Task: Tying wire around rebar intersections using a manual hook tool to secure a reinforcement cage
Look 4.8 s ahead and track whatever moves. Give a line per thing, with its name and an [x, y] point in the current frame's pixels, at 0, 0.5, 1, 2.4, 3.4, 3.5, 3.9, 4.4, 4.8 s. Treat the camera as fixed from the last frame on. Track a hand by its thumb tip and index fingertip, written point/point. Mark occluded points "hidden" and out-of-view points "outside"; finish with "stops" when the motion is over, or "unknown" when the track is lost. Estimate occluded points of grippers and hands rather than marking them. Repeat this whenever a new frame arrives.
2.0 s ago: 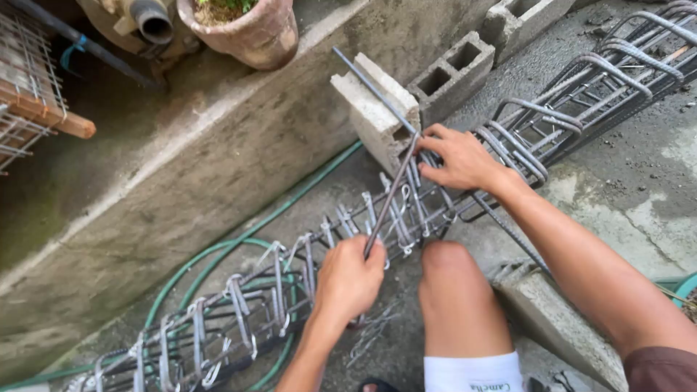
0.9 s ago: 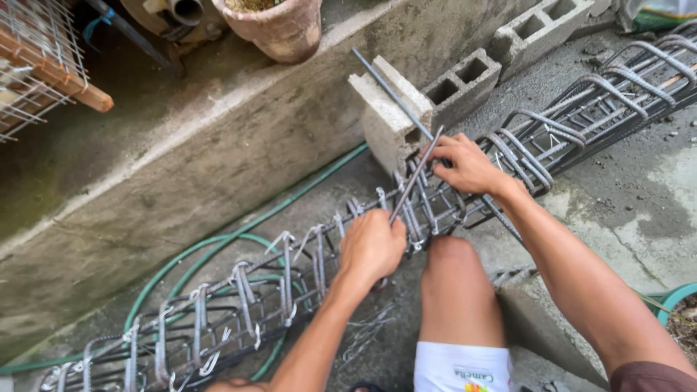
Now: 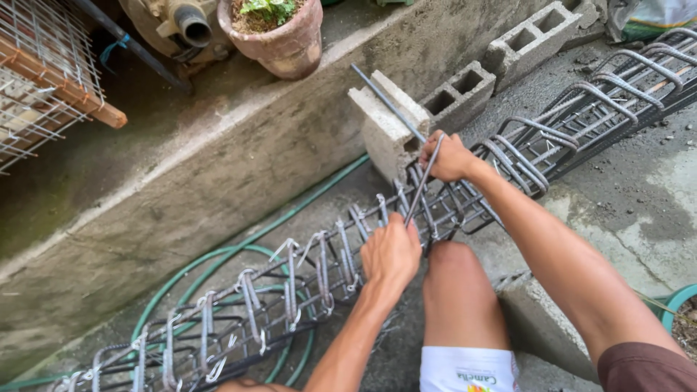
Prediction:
metal rebar tying hook with loop handle: [414, 205] [405, 182] [402, 172] [393, 186] [377, 205] [376, 204] [375, 204] [372, 206] [380, 209]
left hand: [409, 223]/[402, 232] [401, 200]/[395, 212] [402, 183]/[395, 193] [399, 195]/[391, 195] [365, 229]/[363, 227] [365, 229]/[361, 225] [362, 230]/[359, 225] [362, 227]/[359, 223] [368, 232]/[365, 223]
right hand: [418, 168]/[423, 163] [418, 162]/[421, 159] [417, 160]/[422, 156] [403, 195]/[424, 157] [407, 175]/[420, 163] [407, 176]/[422, 157] [409, 182]/[417, 163] [410, 173]/[418, 167] [411, 171]/[418, 163]

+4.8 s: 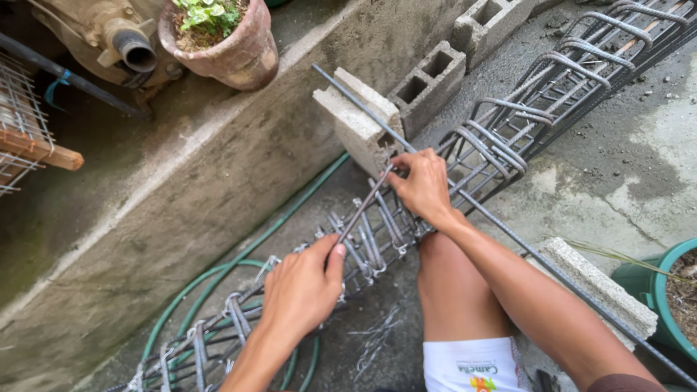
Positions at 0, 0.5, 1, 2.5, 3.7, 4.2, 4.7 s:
metal rebar tying hook with loop handle: [351, 223] [350, 210] [354, 198] [340, 157] [365, 101] [362, 168] [349, 99]
left hand: [340, 250]/[338, 239] [342, 226]/[343, 230] [345, 212]/[339, 218] [324, 144]/[305, 165] [385, 96]/outside [379, 68]/outside [386, 82]/[299, 33]
right hand: [383, 174]/[389, 165] [387, 179]/[391, 163] [395, 166]/[382, 163] [380, 151]/[380, 152] [397, 157]/[389, 134] [390, 155]/[384, 162] [393, 157]/[397, 159]

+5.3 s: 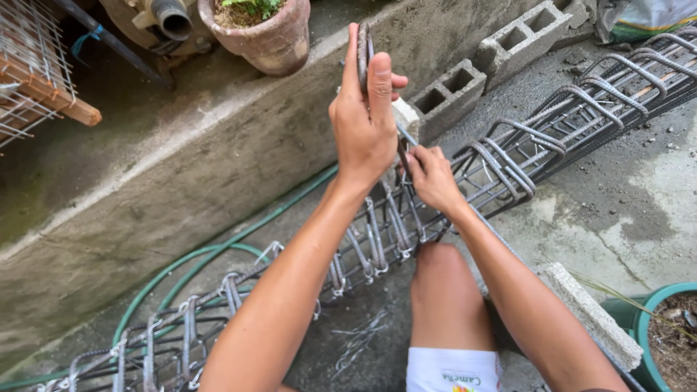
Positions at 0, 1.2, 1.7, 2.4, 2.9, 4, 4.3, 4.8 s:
metal rebar tying hook with loop handle: [368, 65] [382, 45] [473, 110] [442, 179] [380, 209] [334, 163] [333, 163] [356, 202]
left hand: [381, 65]/[353, 26] [368, 61]/[379, 46] [466, 30]/[498, 81] [466, 178]/[468, 143] [368, 230]/[362, 175] [301, 179]/[308, 162] [304, 166]/[305, 159] [357, 218]/[357, 190]
right hand: [407, 156]/[405, 168] [408, 185]/[406, 167] [409, 185]/[409, 175] [406, 184]/[410, 158] [404, 187]/[410, 172] [412, 188]/[404, 169] [409, 190]/[407, 170] [417, 171]/[408, 169]

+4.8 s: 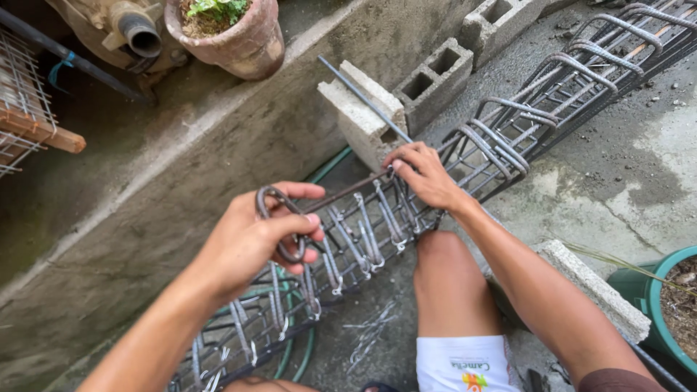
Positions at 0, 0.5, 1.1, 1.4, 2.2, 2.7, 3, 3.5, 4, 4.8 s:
metal rebar tying hook with loop handle: [318, 205] [347, 225] [369, 219] [358, 201] [359, 144] [372, 210] [370, 242] [356, 236] [360, 241] [386, 213]
left hand: [317, 221]/[321, 192] [343, 253]/[338, 241] [378, 264]/[368, 233] [381, 200]/[370, 184] [386, 128]/[387, 144] [361, 188]/[371, 205] [369, 277]/[360, 276] [352, 260]/[368, 255] [365, 281]/[356, 247] [403, 251]/[382, 220]
right hand: [394, 163]/[385, 162] [394, 157]/[388, 161] [391, 157]/[389, 153] [392, 157]/[391, 157] [400, 175]/[408, 179] [392, 155]/[382, 143] [391, 153]/[381, 150] [389, 157]/[393, 158] [395, 150]/[397, 150] [402, 150]/[402, 153]

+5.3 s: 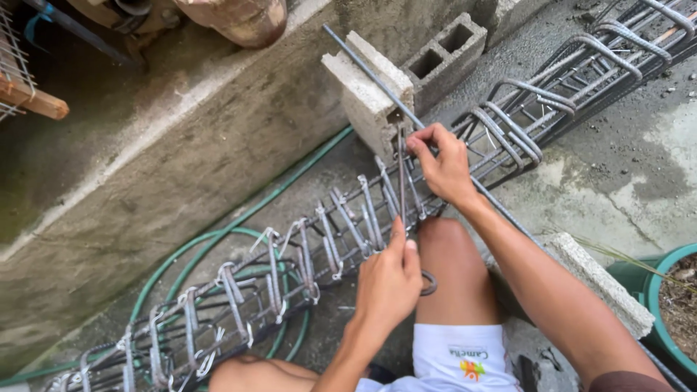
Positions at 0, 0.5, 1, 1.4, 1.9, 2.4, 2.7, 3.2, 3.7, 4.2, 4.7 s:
metal rebar tying hook with loop handle: [403, 212] [354, 247] [354, 208] [350, 179] [356, 142] [366, 150] [369, 148] [374, 145] [379, 143] [342, 125] [332, 117]
left hand: [410, 247]/[399, 217] [339, 286]/[347, 260] [338, 221]/[321, 243] [355, 161]/[343, 188] [369, 104]/[355, 154] [389, 146]/[348, 154] [387, 129]/[338, 143] [397, 126]/[358, 101] [342, 137]/[339, 134] [318, 128]/[273, 110] [311, 102]/[279, 78]
right hand: [412, 138]/[413, 143] [414, 137]/[410, 139] [424, 144]/[405, 141] [412, 140]/[402, 136] stops

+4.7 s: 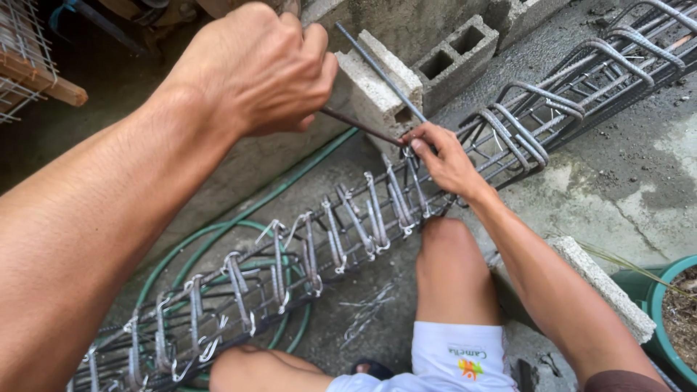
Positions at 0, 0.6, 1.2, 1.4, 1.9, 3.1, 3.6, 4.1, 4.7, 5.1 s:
metal rebar tying hook with loop handle: [340, 118] [341, 115] [325, 115] [327, 112] [326, 104] [401, 103] [409, 101] [418, 100] [589, 96] [543, 182]
left hand: [321, 103]/[291, 78] [343, 100]/[308, 36] [296, 115]/[288, 59] [263, 91]/[287, 57] [288, 42]/[286, 53] [299, 66]/[291, 70] unknown
right hand: [413, 140]/[404, 141] [413, 140]/[404, 142] [412, 138]/[404, 139] [413, 139]/[400, 128] [412, 143]/[398, 131] [404, 148]/[406, 139] [402, 149]/[407, 141] [403, 151]/[415, 151] [411, 159]/[415, 157] [410, 160]/[409, 156]

